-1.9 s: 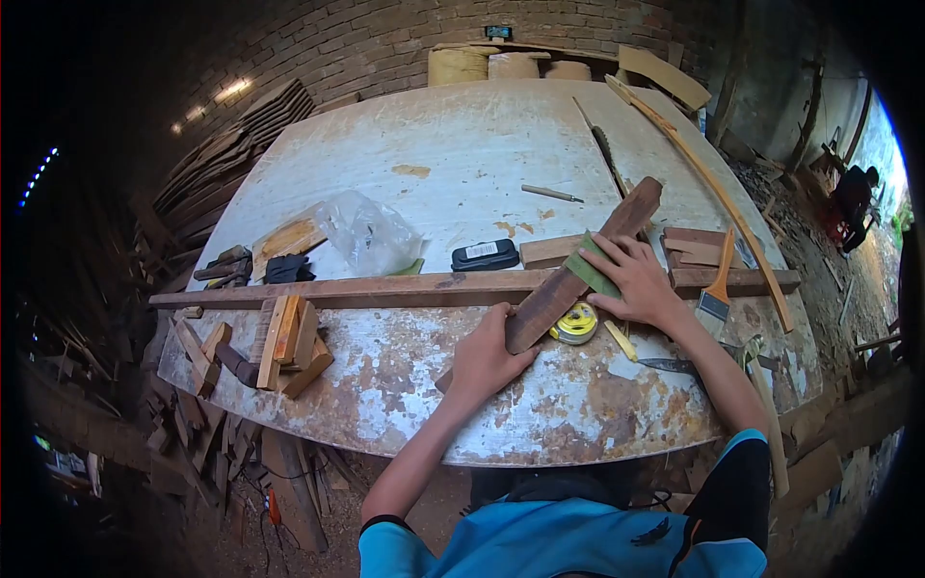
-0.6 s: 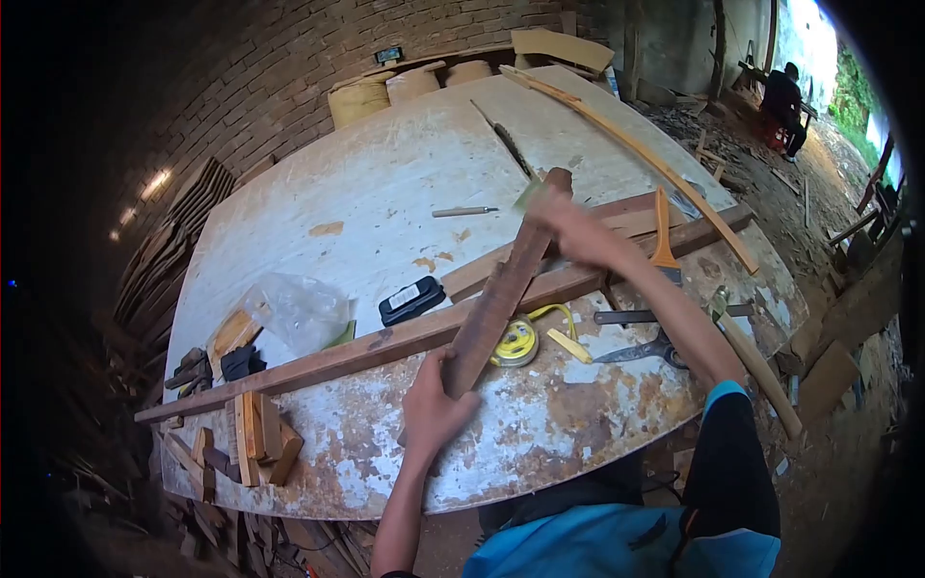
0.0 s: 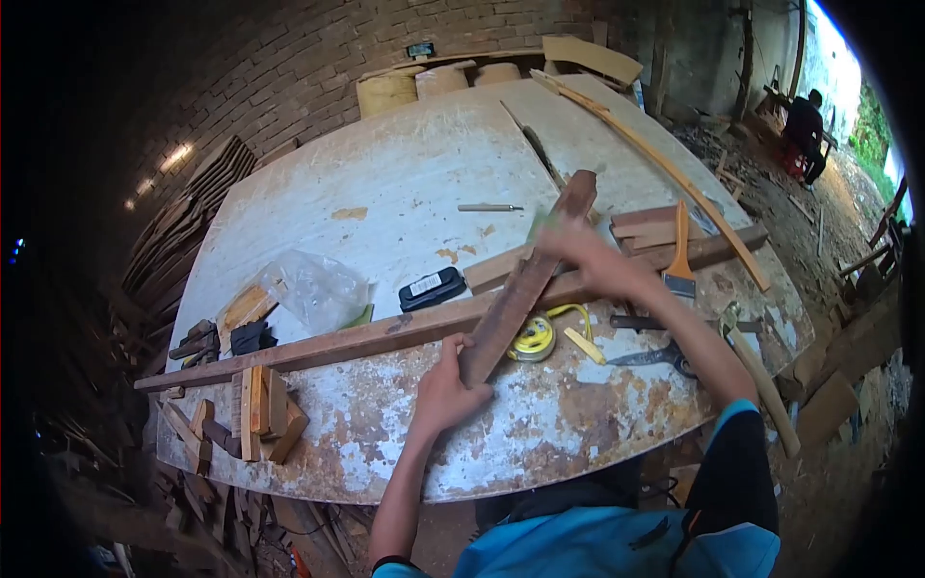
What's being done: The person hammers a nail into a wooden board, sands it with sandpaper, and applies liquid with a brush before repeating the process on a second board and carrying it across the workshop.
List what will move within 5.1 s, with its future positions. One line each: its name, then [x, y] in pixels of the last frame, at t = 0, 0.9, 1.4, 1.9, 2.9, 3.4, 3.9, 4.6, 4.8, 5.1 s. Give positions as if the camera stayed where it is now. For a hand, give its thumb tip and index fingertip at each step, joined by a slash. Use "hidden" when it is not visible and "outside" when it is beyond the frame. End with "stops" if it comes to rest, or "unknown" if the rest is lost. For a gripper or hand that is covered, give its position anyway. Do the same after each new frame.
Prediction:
dark wooden board with tapered end: [515, 301] [508, 303] [505, 300] [495, 304] [467, 313] [469, 310] [472, 310] [485, 315] [487, 314] [490, 306]
green-backed sandpaper piece: [543, 227] [547, 215] [523, 236] [532, 202] [482, 213] [466, 245] [476, 199] [518, 146] [542, 195] [558, 181]
left hand: [487, 390]/[466, 340] [489, 394]/[472, 334] [484, 392]/[476, 329] [476, 388]/[480, 336] [438, 370]/[487, 342] [440, 368]/[484, 341] [445, 377]/[484, 344] [473, 386]/[483, 344] [468, 401]/[443, 340] [468, 400]/[444, 341]
right hand: [581, 259]/[538, 236] [560, 266]/[536, 230] [561, 281]/[514, 254] [563, 246]/[522, 219] [506, 241]/[474, 227] [506, 276]/[453, 264] [518, 235]/[466, 211] [561, 182]/[509, 153] [585, 220]/[534, 198] [572, 196]/[542, 152]

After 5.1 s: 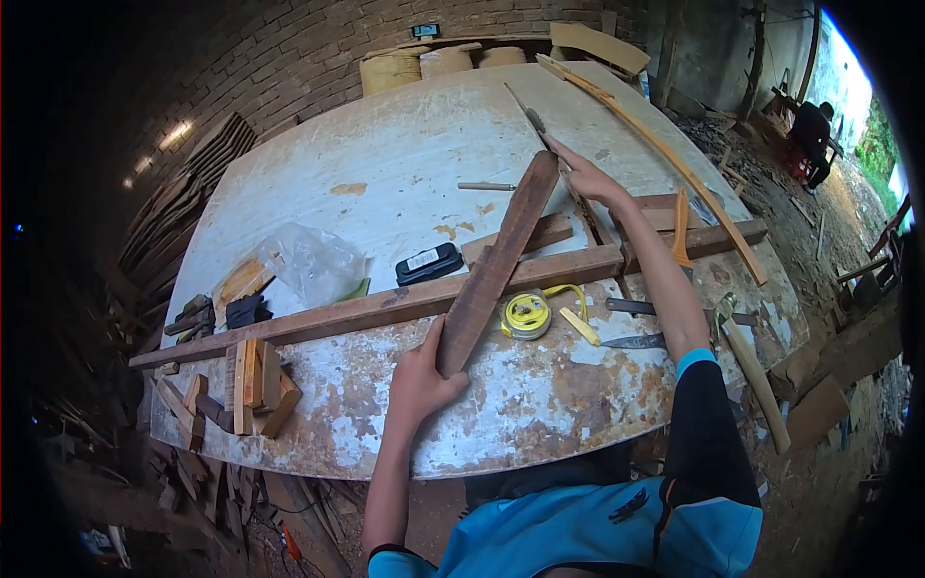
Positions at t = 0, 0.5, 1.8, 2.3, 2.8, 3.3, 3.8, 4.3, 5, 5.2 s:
dark wooden board with tapered end: [487, 282] [487, 282] [485, 288] [481, 300] [477, 302] [463, 309] stops
green-backed sandpaper piece: [559, 162] [561, 154] [576, 194] [616, 220] [590, 214] [575, 200] [568, 223] [573, 198] [578, 199] [570, 230]
left hand: [462, 376]/[440, 316] [462, 377]/[439, 316] [466, 369]/[437, 310] [545, 264]/[518, 204] [569, 235]/[536, 214] [544, 201]/[532, 209] [538, 199]/[528, 207] [545, 203]/[535, 214] stops
right hand: [573, 178]/[545, 133] [569, 180]/[558, 135] [579, 231]/[567, 170] [615, 215]/[601, 191] [588, 193]/[573, 181] [563, 172]/[545, 179] [576, 180]/[551, 179] [583, 169]/[561, 169] [587, 166]/[558, 171] [581, 192]/[563, 189]

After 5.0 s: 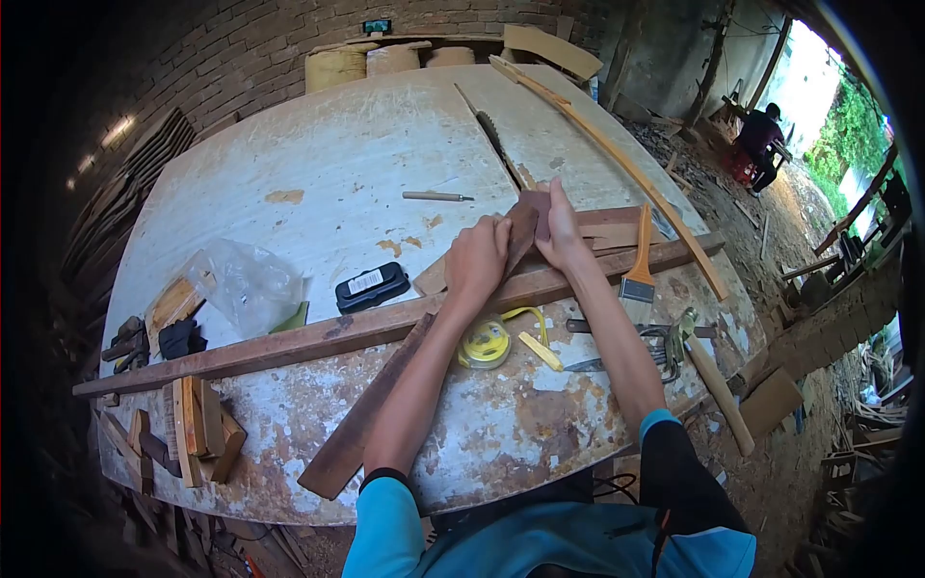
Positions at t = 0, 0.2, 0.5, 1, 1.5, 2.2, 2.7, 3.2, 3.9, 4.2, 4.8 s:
dark wooden board with tapered end: [422, 335] [419, 339] [421, 338] [420, 337] [423, 339] [428, 326] [423, 339] [466, 359] [439, 337] stops
green-backed sandpaper piece: [542, 217] [537, 254] [537, 234] hidden hidden [540, 192] [671, 291] [681, 304] stops
paintbrush with orange handle: [640, 267] [640, 267] [640, 267] [640, 267] [640, 267] [640, 267] [640, 267] [651, 237] [558, 207] [546, 209] [525, 217]
left hand: [506, 221]/[492, 234] [506, 218]/[491, 229] [508, 221]/[493, 235] [512, 218]/[497, 231] [515, 230]/[498, 242] [525, 233]/[508, 232] [552, 265]/[549, 228] [456, 404]/[446, 346] [377, 454]/[340, 421] stops
right hand: [550, 180]/[518, 184] [545, 209]/[523, 204] [530, 202]/[535, 191] [542, 186]/[522, 196] [540, 194]/[523, 209] [568, 157]/[557, 166] [663, 310]/[684, 281] [637, 242]/[630, 232] [543, 211]/[543, 196] [546, 211]/[549, 202] [526, 222]/[527, 210]

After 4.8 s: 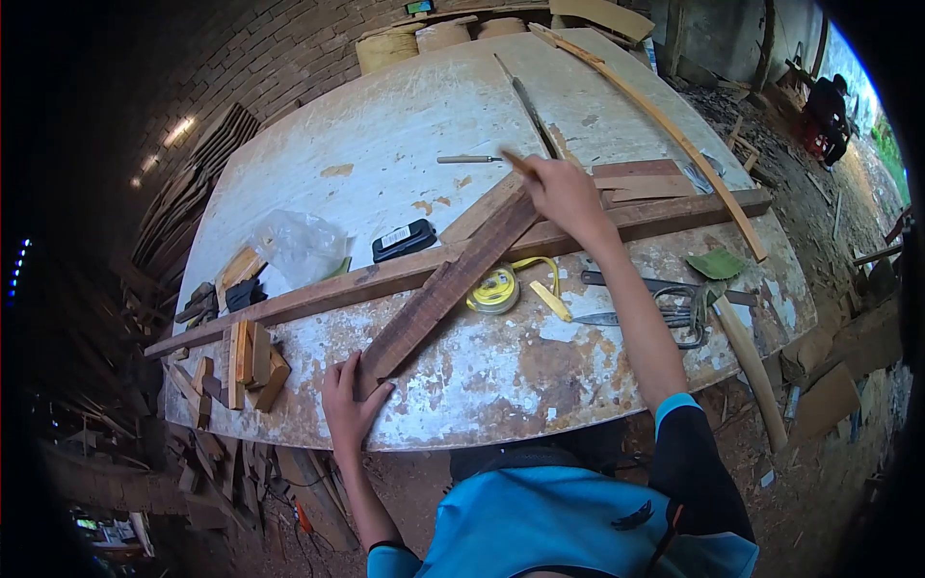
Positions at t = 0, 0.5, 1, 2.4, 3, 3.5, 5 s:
dark wooden board with tapered end: [451, 283] [303, 256] [281, 195] [516, 166] [496, 152] [456, 147] [492, 186]
paintbrush with orange handle: [523, 168] [608, 108] [588, 114] [757, 14] [691, 167] [495, 365] [480, 358]
left hand: [389, 388]/[356, 354] [348, 370]/[329, 353] [363, 288]/[347, 267] [474, 328]/[480, 311] [427, 356]/[471, 314] [407, 323]/[453, 297] [442, 172]/[438, 125]
right hand: [521, 172]/[526, 162] [585, 108]/[574, 93] [561, 117]/[551, 96] [717, 19]/outside [605, 249]/[589, 243] [506, 400]/[488, 384] [480, 368]/[453, 364]

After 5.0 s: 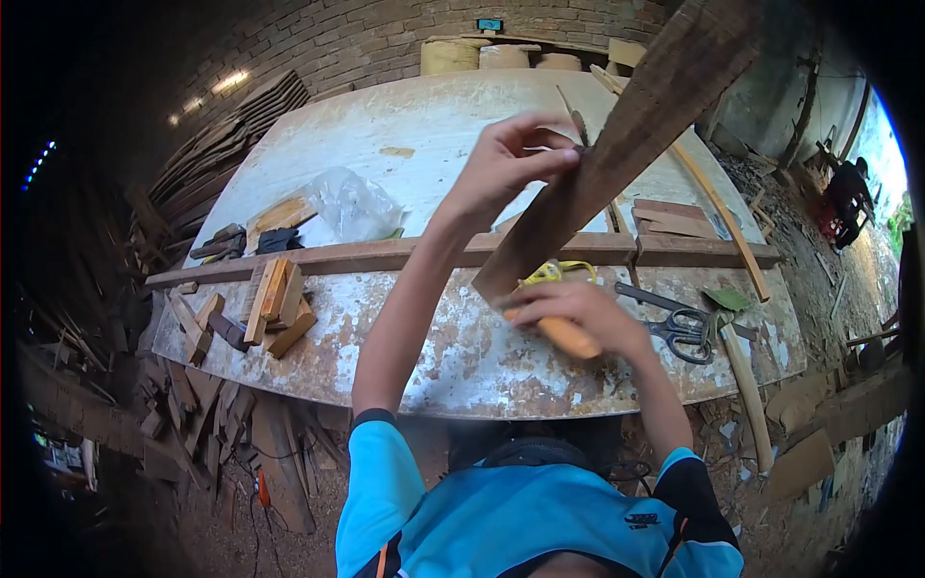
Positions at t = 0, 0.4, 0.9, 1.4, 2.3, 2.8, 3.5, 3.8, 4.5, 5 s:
dark wooden board with tapered end: [600, 173] [507, 154] [470, 155] [455, 141] [456, 124] [507, 130] [525, 141] [505, 115] [489, 89] [521, 125]
paintbrush with orange handle: [542, 321] [554, 349] [547, 302] [543, 321] [560, 273] [541, 330] [655, 192] [593, 226] [569, 205] [660, 54]
left hand: [570, 152]/[568, 119] [504, 101]/[486, 86] [449, 22]/[470, 19] [455, 66]/[450, 24] [349, 30]/[490, 30] [430, 7]/[543, 34] outside/[586, 28] [443, 4]/[555, 30] [397, 19]/[524, 15] [455, 11]/[515, 15]
right hand: [541, 330]/[519, 321] [555, 358]/[528, 340] [554, 315]/[532, 300] [545, 339]/[531, 325] [559, 283]/[550, 276] [555, 336]/[538, 329] [640, 223]/[640, 209] [583, 254]/[580, 241] [557, 254]/[564, 229] [640, 52]/[638, 9]

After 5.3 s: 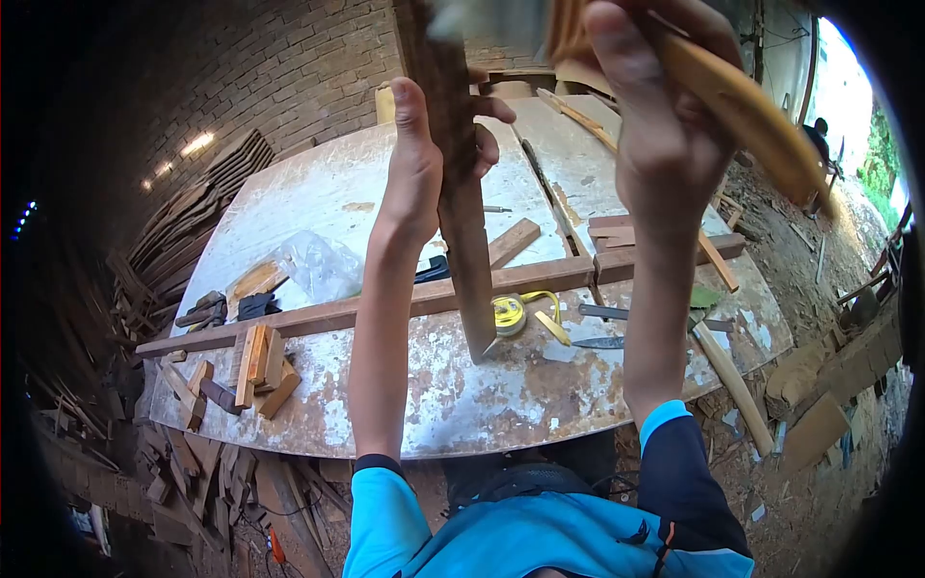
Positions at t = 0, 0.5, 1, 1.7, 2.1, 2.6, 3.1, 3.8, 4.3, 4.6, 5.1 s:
dark wooden board with tapered end: [454, 152] [457, 134] [485, 148] [458, 173] [446, 174] [448, 185] [423, 177] [387, 212] [395, 193] [377, 220] [423, 196]
paintbrush with orange handle: [614, 32] outside [610, 2] [537, 102] [509, 116] [516, 183] [474, 309] [491, 361] [510, 345] [498, 399] [500, 405]
left hand: [388, 78]/[490, 84] [381, 78]/[486, 81] [429, 70]/[529, 86] [391, 88]/[477, 90] [382, 95]/[461, 89] [376, 108]/[478, 89] [341, 118]/[441, 92] [294, 141]/[360, 109] [335, 119]/[388, 153] [310, 160]/[386, 128] [347, 138]/[452, 105]
right hand: [572, 23]/outside outside outside [540, 107]/[520, 73] [519, 147]/[490, 137] [518, 234]/[502, 227] [471, 327]/[463, 318] [497, 376]/[486, 368] [517, 372]/[506, 361] [504, 415]/[488, 411] [509, 416]/[489, 417]

